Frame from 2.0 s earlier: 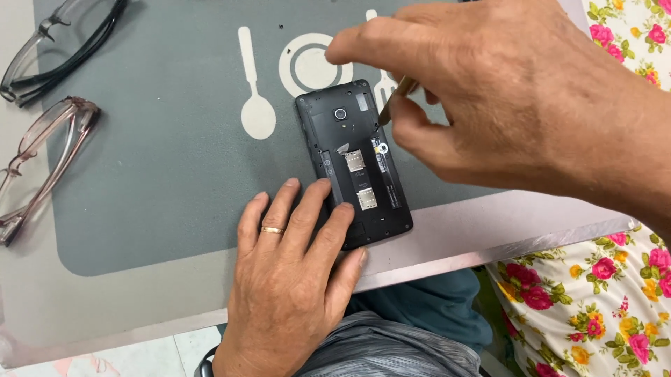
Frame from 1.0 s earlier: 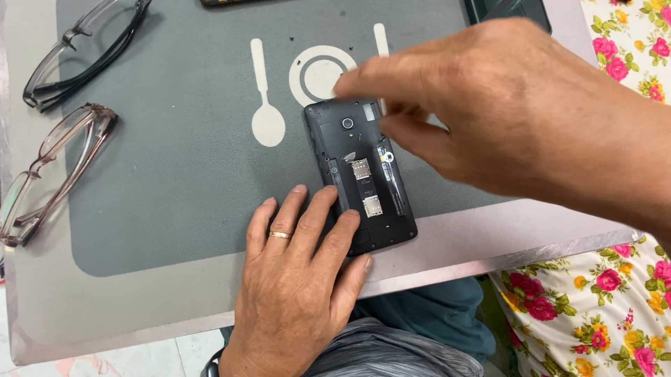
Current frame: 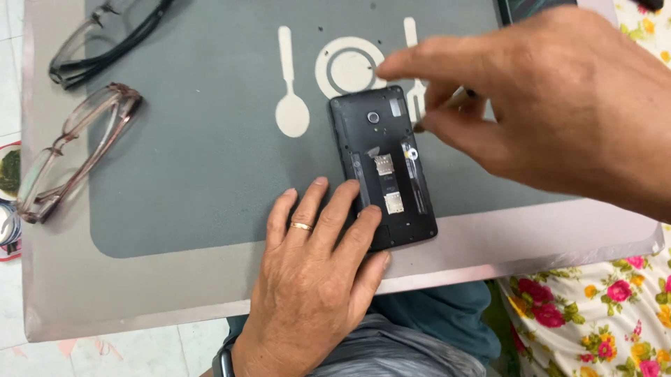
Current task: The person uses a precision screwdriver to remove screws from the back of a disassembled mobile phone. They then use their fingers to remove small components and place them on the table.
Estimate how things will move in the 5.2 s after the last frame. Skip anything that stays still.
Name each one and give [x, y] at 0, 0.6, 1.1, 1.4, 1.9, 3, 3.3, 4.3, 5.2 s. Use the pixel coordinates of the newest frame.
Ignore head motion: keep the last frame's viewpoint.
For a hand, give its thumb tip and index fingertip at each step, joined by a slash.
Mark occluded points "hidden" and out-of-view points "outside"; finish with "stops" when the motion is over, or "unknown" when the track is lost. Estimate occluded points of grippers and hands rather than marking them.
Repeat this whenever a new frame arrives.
gold precision screwdriver: [457, 101] [454, 85] [453, 90] [456, 79] [450, 84] [456, 105] [458, 101] [454, 114] [456, 97]
left hand: [386, 247]/[373, 211] [390, 260]/[377, 217] [389, 260]/[375, 218] [388, 256]/[374, 218] [387, 256]/[378, 221] [387, 264]/[378, 222] stops
right hand: [428, 104]/[391, 66] [441, 92]/[494, 114] [430, 92]/[473, 109] [418, 87]/[485, 110] [414, 88]/[484, 112] [426, 117]/[402, 74] [425, 109]/[407, 71] [460, 106]/[393, 93] [440, 97]/[393, 59]

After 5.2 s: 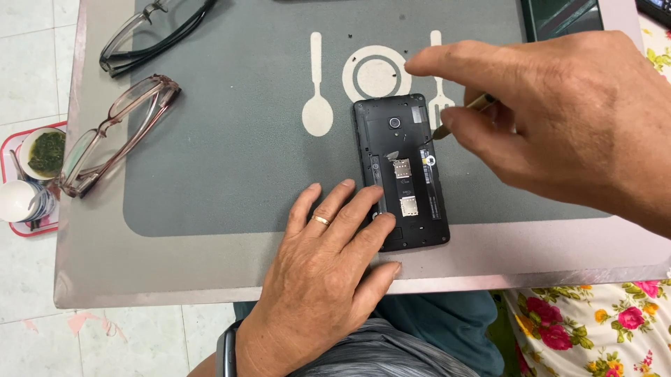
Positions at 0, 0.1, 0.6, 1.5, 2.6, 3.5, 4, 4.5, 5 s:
gold precision screwdriver: [477, 105] [480, 104] [481, 100] [483, 106] [489, 108] [488, 110] [461, 2] [438, 14] [440, 15]
left hand: [396, 263]/[389, 221] [395, 263]/[388, 222] [373, 264]/[359, 208] [322, 131]/[354, 112] [334, 128]/[348, 121] [337, 129]/[350, 120] [337, 126]/[352, 119] [342, 128]/[354, 119] [344, 130]/[355, 118]
right hand: [461, 104]/[419, 65] [446, 104]/[424, 64] [462, 102]/[421, 62] [459, 108]/[426, 69] [454, 122]/[430, 76] [470, 127]/[438, 74] [437, 6]/outside [421, 19]/outside [423, 22]/outside

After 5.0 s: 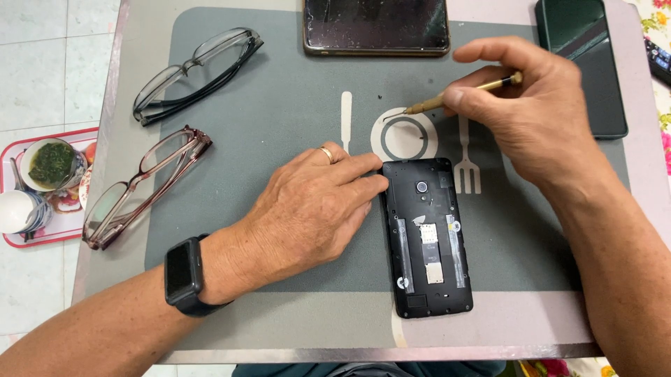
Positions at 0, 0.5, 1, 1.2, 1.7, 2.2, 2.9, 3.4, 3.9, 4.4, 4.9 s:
gold precision screwdriver: [465, 92] [503, 217] [489, 217] [489, 218] [487, 220] [483, 226] [446, 230] [415, 233] [426, 209] hidden hidden
left hand: [367, 195]/[379, 186] [364, 192]/[372, 190] [365, 193]/[372, 191] [365, 193]/[371, 191] [368, 196]/[376, 187] [367, 194]/[380, 185] [356, 190]/[357, 197] [351, 193]/[371, 190] [363, 202]/[378, 195] [352, 196]/[354, 200] [351, 196]/[347, 204]
right hand: [448, 97]/[457, 56] [493, 226]/[514, 173] [477, 231]/[496, 180] [477, 232]/[496, 181] [475, 233]/[492, 183] [470, 239]/[473, 190] [403, 216]/[386, 194] [400, 214]/[357, 182] [389, 210]/[385, 179] [384, 210]/[363, 181] [369, 216]/[360, 207]

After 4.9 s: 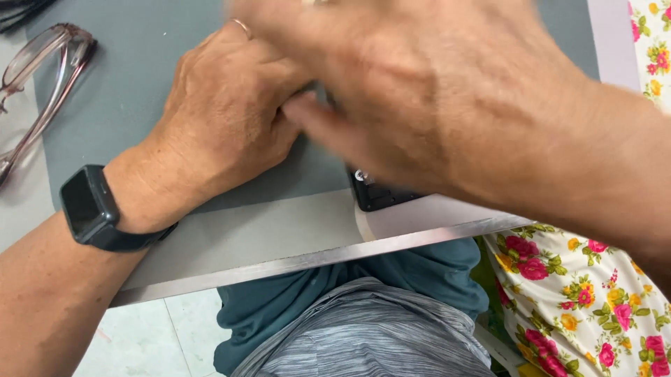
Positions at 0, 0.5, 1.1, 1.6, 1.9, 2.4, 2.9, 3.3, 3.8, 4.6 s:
left hand: [288, 87]/[285, 96] [295, 88]/[299, 71] [295, 83]/[303, 89] [291, 87]/[310, 74] [301, 101]/[334, 70] [301, 100]/[323, 72] [308, 113]/[334, 92] [287, 85]/[313, 69] [288, 94]/[316, 81] [292, 93]/[318, 86]
right hand: [299, 82]/[285, 72] [338, 81]/[311, 72] [365, 71]/[278, 43] [330, 95]/[264, 25] [340, 97]/[308, 87] [338, 83]/[318, 63] [329, 51]/[324, 64] [342, 66]/[318, 63] [341, 90]/[327, 79] [312, 56]/[334, 65]

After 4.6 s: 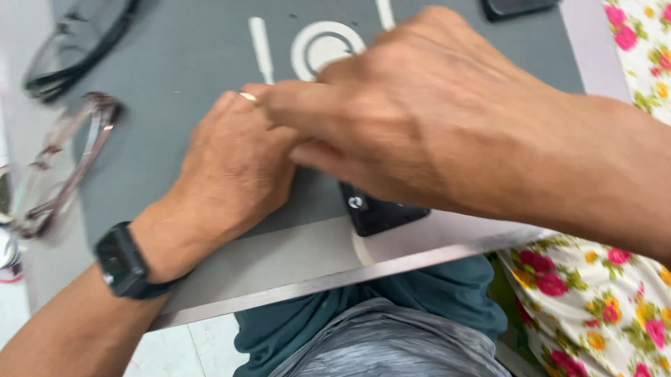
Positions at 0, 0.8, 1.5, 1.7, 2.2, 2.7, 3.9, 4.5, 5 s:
gold precision screwdriver: hidden [328, 141] [325, 144] [337, 132] hidden hidden hidden hidden [335, 128]
left hand: [288, 134]/[312, 126] [283, 121]/[304, 107] [291, 122]/[306, 116] [289, 124]/[302, 122] [287, 124]/[300, 115] [288, 125]/[294, 120] [303, 171]/[305, 164] [406, 265]/[407, 217] [404, 268]/[406, 224]
right hand: [293, 113]/[314, 118] [343, 113]/[283, 111] [331, 127]/[281, 118] [329, 126]/[278, 111] [320, 118]/[290, 119] [332, 124]/[291, 116] [358, 115]/[317, 105] unknown

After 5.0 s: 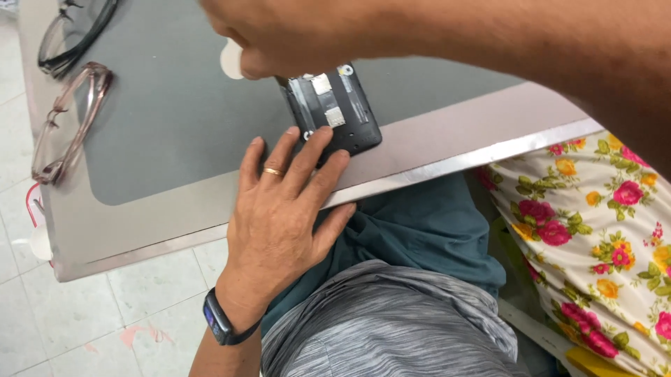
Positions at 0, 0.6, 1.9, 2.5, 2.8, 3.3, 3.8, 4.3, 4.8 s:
gold precision screwdriver: [281, 81] hidden outside outside outside outside outside outside [471, 65]
tiny black screw: [297, 8] [297, 8] [297, 8] [297, 8] [297, 8] [297, 8] [300, 7] [338, 51] [381, 101]
left hand: [350, 202]/[342, 157] [349, 204]/[342, 157] [255, 8]/[264, 13] [264, 21]/[271, 21] [262, 20]/[271, 22] [260, 18]/[270, 25] [262, 17]/[272, 24] [266, 24]/[273, 20] [262, 27]/[274, 23]
right hand: [254, 49]/[263, 36] [264, 48]/[291, 58] outside outside outside outside outside outside [458, 90]/[463, 5]

